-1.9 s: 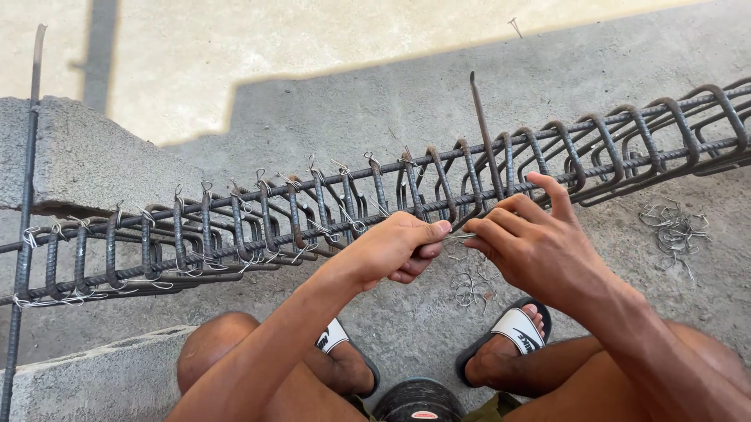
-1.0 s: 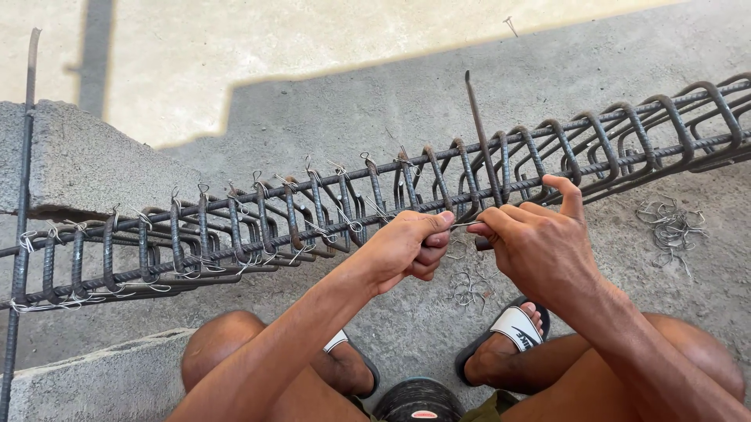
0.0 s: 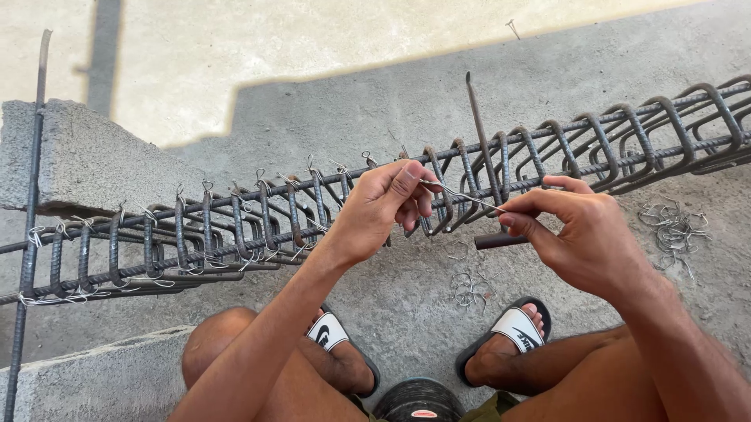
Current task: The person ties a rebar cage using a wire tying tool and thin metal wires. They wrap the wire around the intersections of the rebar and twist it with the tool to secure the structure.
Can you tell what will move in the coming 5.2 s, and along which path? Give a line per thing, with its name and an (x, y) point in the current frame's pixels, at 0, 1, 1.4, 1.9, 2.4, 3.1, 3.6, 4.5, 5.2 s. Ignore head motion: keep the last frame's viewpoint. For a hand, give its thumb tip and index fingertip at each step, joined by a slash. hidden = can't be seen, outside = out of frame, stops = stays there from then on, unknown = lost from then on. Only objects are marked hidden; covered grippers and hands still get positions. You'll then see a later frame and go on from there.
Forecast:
thin silver tie wire: (462, 196) (452, 221) (456, 243) (433, 239) (429, 232) (430, 227) (429, 228) (425, 222) (427, 220)
left hand: (415, 167)/(437, 194) (400, 158)/(394, 165) (414, 186)/(409, 192) (405, 196)/(398, 205) (396, 214)/(397, 211) (379, 195)/(390, 195) (383, 199)/(389, 201) (403, 233)/(400, 212) (426, 223)/(412, 216)
right hand: (509, 225)/(507, 218) (494, 263)/(485, 251) (485, 284)/(478, 269) (453, 270)/(454, 260) (446, 254)/(442, 250) (447, 247)/(436, 249) (443, 247)/(433, 257) (430, 226)/(436, 263) (436, 219)/(437, 262)

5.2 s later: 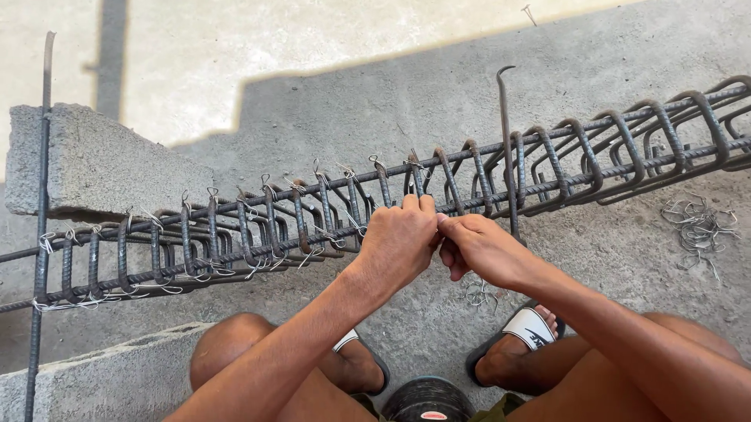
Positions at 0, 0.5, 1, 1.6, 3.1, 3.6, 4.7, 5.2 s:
T-handled metal hook tool: (508, 158) (508, 158) (508, 158) (503, 153) (535, 297) (506, 313) (510, 305) (497, 317)
left hand: (431, 222)/(417, 215) (434, 225)/(412, 208) (428, 212)/(412, 220) (427, 208)/(415, 208) (430, 201)/(433, 210) (436, 201)/(427, 198) (433, 194)/(436, 195) (434, 201)/(432, 199)
right hand: (441, 218)/(443, 262) (460, 199)/(468, 246) (511, 223)/(524, 210) (495, 220)/(510, 235) (630, 358)/(629, 403) (561, 421)/(550, 380) (635, 371)/(592, 390) (604, 407)/(522, 419)

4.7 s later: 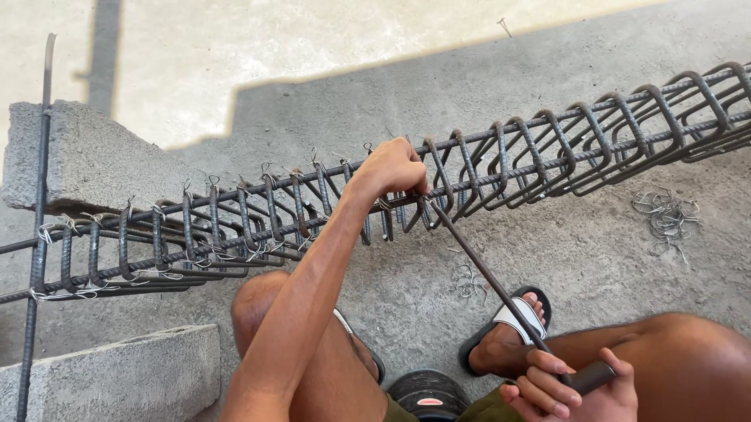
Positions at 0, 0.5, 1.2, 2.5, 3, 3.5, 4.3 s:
T-handled metal hook tool: (493, 284) (481, 291) (487, 289) (481, 295) (479, 289) (481, 295) (478, 285)
left hand: (419, 188)/(421, 189) (420, 193)/(418, 192) (418, 188)/(414, 190) (413, 185)/(407, 188) (420, 181)/(405, 177) (415, 183)/(396, 175) (403, 176)/(411, 179)
right hand: (612, 345)/(573, 365) (583, 376)/(507, 395) (513, 365)/(529, 378) (505, 352)/(505, 375) (501, 347)/(498, 372) (511, 338)/(503, 362) (511, 350)/(514, 344)

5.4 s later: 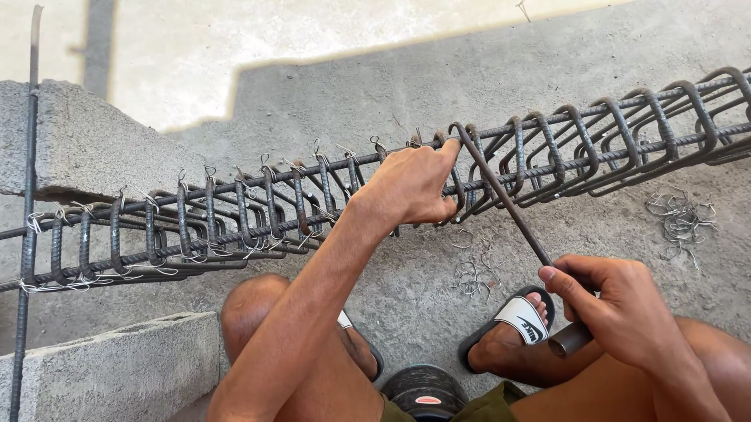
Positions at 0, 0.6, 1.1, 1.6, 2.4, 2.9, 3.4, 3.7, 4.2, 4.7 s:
T-handled metal hook tool: (516, 218) (521, 217) (517, 212) (501, 217) (461, 189) (460, 190) (475, 171) (474, 169) (476, 161) (414, 220)
left hand: (440, 199)/(440, 165) (426, 194)/(419, 183) (437, 207)/(413, 182) (443, 206)/(426, 191) (388, 161)/(382, 148) (386, 161)/(377, 155) (406, 166)/(394, 168) (415, 194)/(410, 190) (368, 126)/(361, 128) (357, 119)/(353, 124)
right hand: (550, 276)/(555, 306) (545, 276)/(543, 297) (539, 276)/(539, 297) (524, 279)/(527, 298) (486, 222)/(487, 237) (487, 222)/(487, 235) (500, 209)/(502, 219) (499, 208)/(502, 222) (488, 227)/(480, 242) (422, 280)/(419, 271)

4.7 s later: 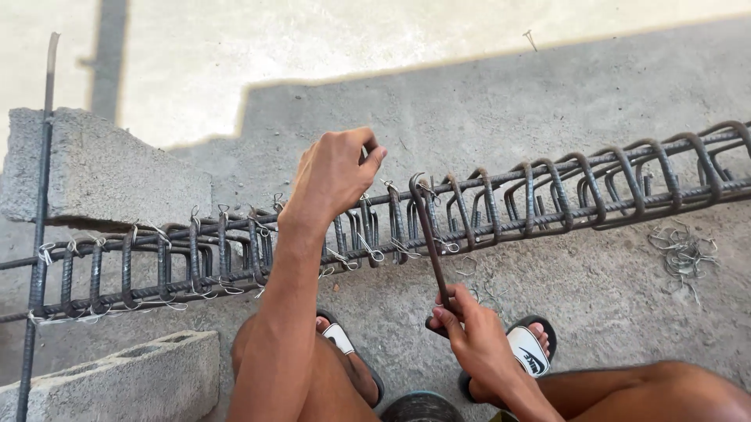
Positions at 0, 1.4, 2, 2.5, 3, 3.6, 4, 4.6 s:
T-handled metal hook tool: (432, 252) (498, 224) (495, 228) (487, 236) (510, 248) (509, 307) (490, 327) (486, 331)
left hand: (379, 153)/(374, 156) (426, 220)/(418, 219) (451, 229)/(432, 210) (456, 234)/(431, 216) (443, 220)/(426, 217) (442, 220)/(428, 219) (445, 217)/(432, 209) (453, 217)/(443, 213)
right hand: (439, 316)/(436, 306) (467, 303)/(468, 294) (470, 303)/(468, 294) (474, 304)/(469, 296) (525, 303)/(516, 278) (540, 402)/(527, 364) (501, 416)/(510, 367) (541, 408)/(535, 389)

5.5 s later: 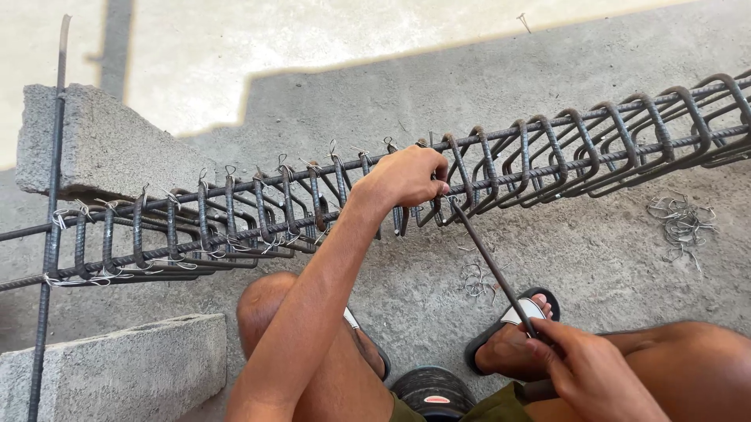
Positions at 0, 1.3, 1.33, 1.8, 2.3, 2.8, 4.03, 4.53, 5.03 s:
T-handled metal hook tool: (500, 281) (503, 254) (506, 242) (488, 209) (476, 208) (503, 184) (672, 141) (613, 125) (590, 137)
left hand: (446, 191)/(437, 190) (426, 131)/(423, 139) (425, 131)/(421, 135) (428, 135)/(420, 130) (400, 137)/(393, 146) (457, 224)/(443, 188) (634, 372)/(655, 362) unknown
right hand: (537, 352)/(531, 337) (550, 330)/(539, 306) (550, 322)/(539, 302) (512, 263)/(491, 258) (499, 241)/(478, 247) (524, 229)/(500, 225) (705, 231)/(663, 207) (658, 224)/(623, 206) (619, 245)/(599, 224)

